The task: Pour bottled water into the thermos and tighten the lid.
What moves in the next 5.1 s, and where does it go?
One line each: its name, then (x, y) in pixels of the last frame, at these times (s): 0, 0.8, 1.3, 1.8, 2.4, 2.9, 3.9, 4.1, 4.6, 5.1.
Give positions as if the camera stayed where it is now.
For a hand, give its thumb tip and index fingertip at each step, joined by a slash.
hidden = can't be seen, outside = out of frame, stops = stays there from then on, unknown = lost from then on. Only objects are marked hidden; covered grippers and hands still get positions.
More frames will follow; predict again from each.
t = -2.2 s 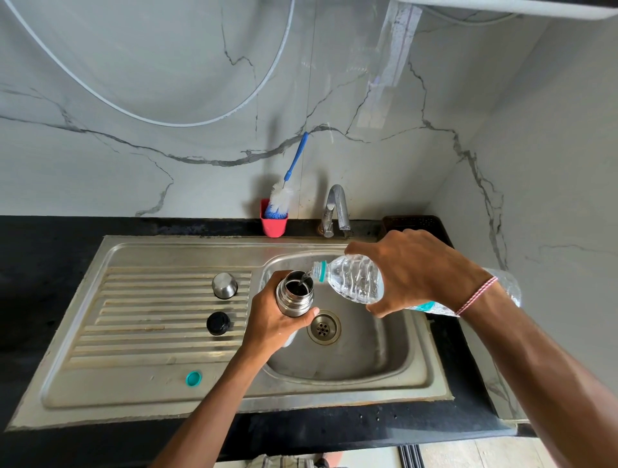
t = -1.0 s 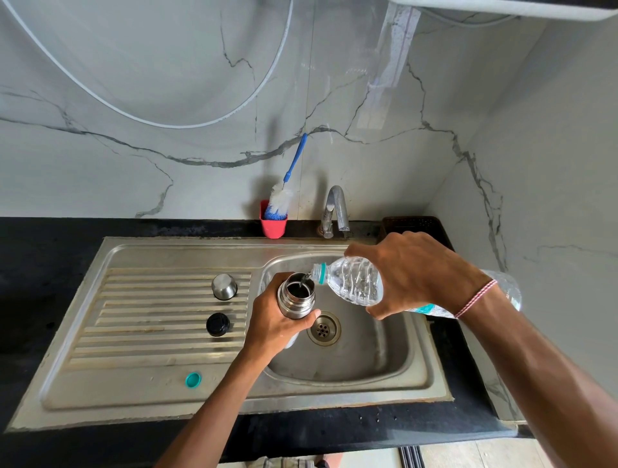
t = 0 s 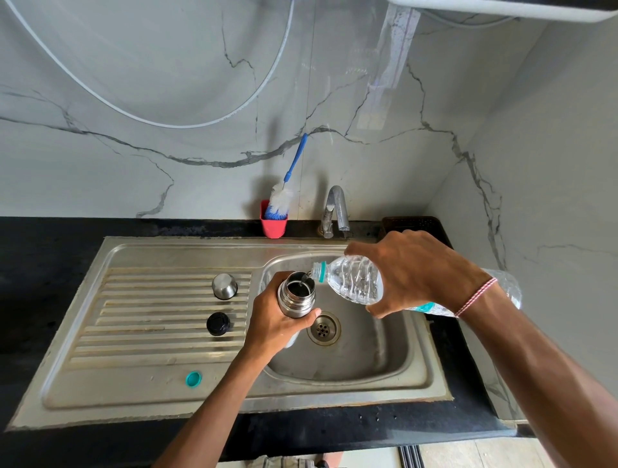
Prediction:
steel thermos body: (296, 299) (296, 299) (290, 301) (258, 305) (164, 296) (155, 302) (158, 298) stops
clear plastic water bottle: (410, 286) (405, 292) (368, 311) (325, 306) (259, 296) (243, 292) (237, 301) (237, 306) (244, 319) (257, 324)
teal bottle cap: (193, 379) (193, 379) (193, 379) (193, 379) (193, 379) (193, 379) (193, 379) (192, 378) (205, 340) (223, 283)
left hand: (319, 313)/(303, 280) (320, 313)/(303, 280) (313, 314)/(295, 280) (283, 313)/(260, 283) (198, 292)/(166, 272) (185, 301)/(160, 284) (183, 343)/(155, 332) (205, 382)/(191, 365) (205, 340)/(204, 328) (215, 291)/(214, 281)
right hand: (361, 309)/(342, 245) (358, 313)/(340, 248) (338, 324)/(330, 260) (295, 311)/(306, 255) (232, 301)/(251, 256) (215, 297)/(239, 252) (211, 311)/(230, 263) (215, 318)/(230, 269) (221, 334)/(233, 282) (229, 338)/(243, 281)

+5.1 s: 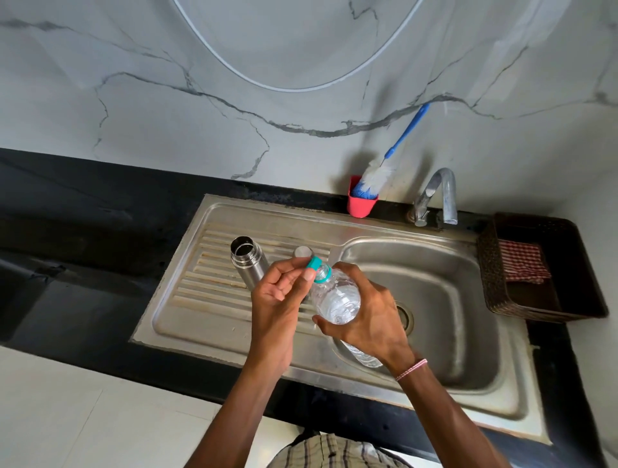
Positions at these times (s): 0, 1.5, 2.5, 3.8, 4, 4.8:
clear plastic water bottle: (344, 312) (361, 319) (353, 313) (364, 317) (364, 287) (268, 187)
teal bottle cap: (315, 263) (338, 280) (333, 269) (324, 255) (337, 226) (267, 148)
left hand: (309, 272)/(307, 260) (335, 286)/(333, 264) (330, 271)/(326, 259) (327, 269)/(314, 248) (292, 313)/(290, 305) (237, 301)/(213, 280)
right hand: (314, 320)/(334, 264) (336, 333)/(357, 274) (330, 323)/(357, 272) (328, 320)/(337, 259) (331, 288)/(347, 232) (245, 186)/(267, 156)

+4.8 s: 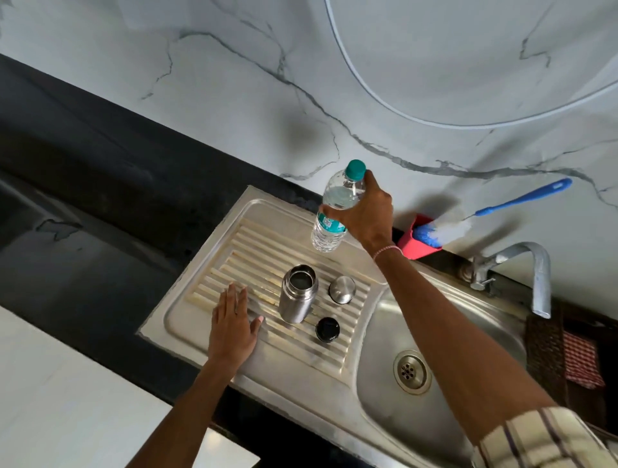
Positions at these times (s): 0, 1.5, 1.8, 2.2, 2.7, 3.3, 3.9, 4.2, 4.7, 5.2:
steel thermos body: (297, 294) (297, 294) (299, 292) (316, 301) (414, 354) (459, 388) (458, 433) (465, 442) (481, 447) (494, 450)
clear plastic water bottle: (337, 209) (325, 215) stops
teal bottle cap: (355, 170) (339, 177) stops
black thermos stopper: (327, 329) (325, 330) (332, 321) (387, 308) (467, 333) (481, 366) (491, 373) (504, 378) (520, 384) (514, 383)
left hand: (262, 317)/(241, 287) (299, 327)/(271, 293) (324, 318)/(295, 272) (335, 317)/(317, 289) (422, 373)/(409, 338) (470, 408)/(448, 361) (478, 437)/(459, 394) (487, 449)/(470, 400) (501, 452)/(483, 405) (506, 454)/(492, 414)
right hand: (320, 207)/(352, 178) (318, 343)/(323, 313) (324, 334)/(331, 305) (376, 322)/(394, 296) (480, 375)/(486, 318) (503, 402)/(481, 357) (514, 418)/(486, 379) (529, 432)/(499, 384) (536, 443)/(518, 373) (525, 438)/(535, 380)

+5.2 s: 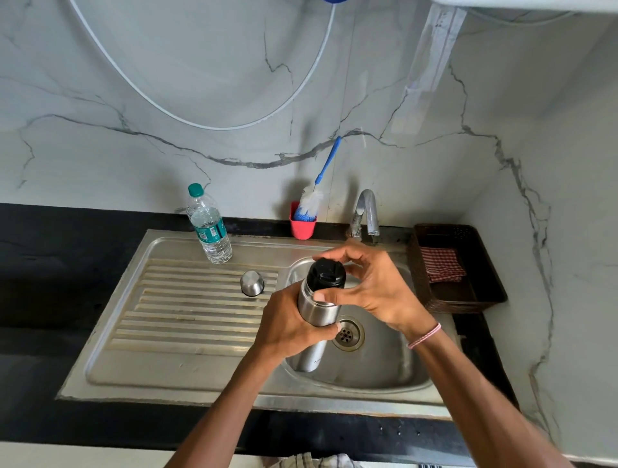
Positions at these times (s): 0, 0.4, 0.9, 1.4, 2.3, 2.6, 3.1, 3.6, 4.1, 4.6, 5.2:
steel thermos body: (317, 321) (324, 334) (311, 317) (318, 336) (248, 335) (211, 336) (189, 343) (224, 330) (285, 330) (293, 337) (289, 337)
black thermos stopper: (326, 275) (339, 285) (332, 280) (332, 281) (248, 286) (205, 287) (184, 297) (226, 279) hidden hidden hidden
steel thermos cup lid: (252, 284) (252, 284) (252, 284) (252, 284) (252, 284) (252, 284) (245, 282) (245, 247) (296, 269) (310, 269) (295, 251)
left hand: (341, 327)/(325, 304) (343, 339)/(342, 282) (343, 320)/(330, 288) (339, 332)/(332, 295) (269, 329)/(251, 315) (233, 327)/(209, 311) (211, 334)/(187, 316) (247, 323)/(225, 307) (311, 320)/(292, 306) (324, 327)/(303, 310) (317, 317)/(302, 303)
right hand: (317, 298)/(319, 261) (314, 313)/(309, 285) (305, 279)/(314, 276) (305, 296)/(309, 289) (292, 248)/(281, 258) (259, 284)/(258, 277) (250, 287)/(240, 271) (243, 244)/(234, 227) (312, 279)/(275, 260) (302, 281)/(290, 256) (277, 256)/(277, 248)

